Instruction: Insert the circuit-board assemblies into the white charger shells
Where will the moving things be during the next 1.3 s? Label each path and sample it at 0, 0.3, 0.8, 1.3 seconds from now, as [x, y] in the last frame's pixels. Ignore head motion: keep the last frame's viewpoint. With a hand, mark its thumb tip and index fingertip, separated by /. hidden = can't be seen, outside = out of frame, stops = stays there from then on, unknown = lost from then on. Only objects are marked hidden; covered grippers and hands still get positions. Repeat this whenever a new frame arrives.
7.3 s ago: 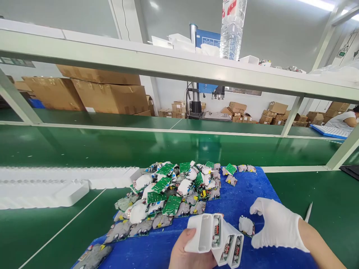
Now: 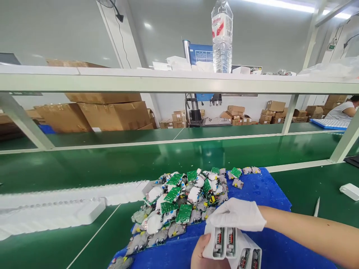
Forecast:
circuit-board assembly: [231, 241] [230, 242] [231, 245] [240, 245]
circuit-board assembly: [218, 242] [218, 242] [219, 244] [233, 253]
left hand: [214, 229]/[231, 229] [215, 230]/[232, 228] [214, 231]/[234, 229] [220, 251]/[235, 221]
right hand: [210, 229]/[209, 237] [212, 236]/[211, 244] [213, 225]/[205, 229] [219, 244]/[220, 239]

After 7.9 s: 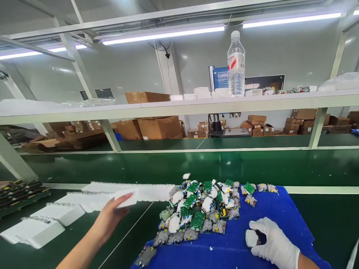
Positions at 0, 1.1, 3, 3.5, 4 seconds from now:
bunch of white charger shells: [126, 199] [215, 246] hidden hidden [217, 246]
circuit-board assembly: [253, 238] [245, 250] hidden hidden hidden
left hand: [132, 195]/[132, 192] [200, 242]/[218, 236] unknown
right hand: [258, 252]/[248, 227] [251, 252]/[250, 237] unknown

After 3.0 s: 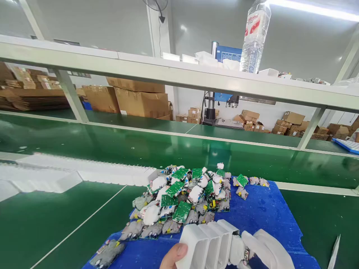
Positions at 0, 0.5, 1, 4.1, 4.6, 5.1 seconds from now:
circuit-board assembly: [220, 166] [220, 166] [220, 166] hidden hidden [248, 215]

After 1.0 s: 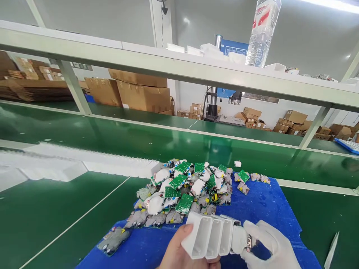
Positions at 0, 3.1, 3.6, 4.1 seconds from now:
circuit-board assembly: [238, 164] hidden hidden [248, 209]

